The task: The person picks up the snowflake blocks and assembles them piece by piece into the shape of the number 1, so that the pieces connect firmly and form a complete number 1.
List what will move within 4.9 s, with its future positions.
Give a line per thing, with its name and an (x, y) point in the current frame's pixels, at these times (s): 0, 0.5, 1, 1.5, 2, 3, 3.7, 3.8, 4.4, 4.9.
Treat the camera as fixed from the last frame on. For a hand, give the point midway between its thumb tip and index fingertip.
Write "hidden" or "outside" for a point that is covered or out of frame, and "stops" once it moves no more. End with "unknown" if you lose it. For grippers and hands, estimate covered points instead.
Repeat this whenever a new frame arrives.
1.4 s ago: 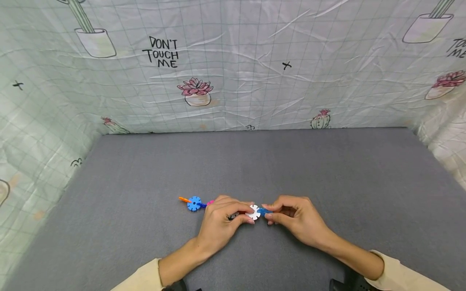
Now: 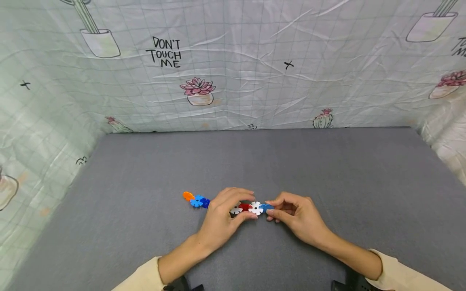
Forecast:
chain of colorful snowflake blocks: (227, 207) (227, 206) (227, 205) (230, 206) (241, 195) (253, 196) (256, 201) stops
left hand: (253, 208) (210, 195) (196, 204) (202, 211) (213, 210) (248, 223) (264, 231) stops
right hand: (267, 212) (266, 208) (267, 204) (270, 198) (278, 173) (254, 158) (250, 166) stops

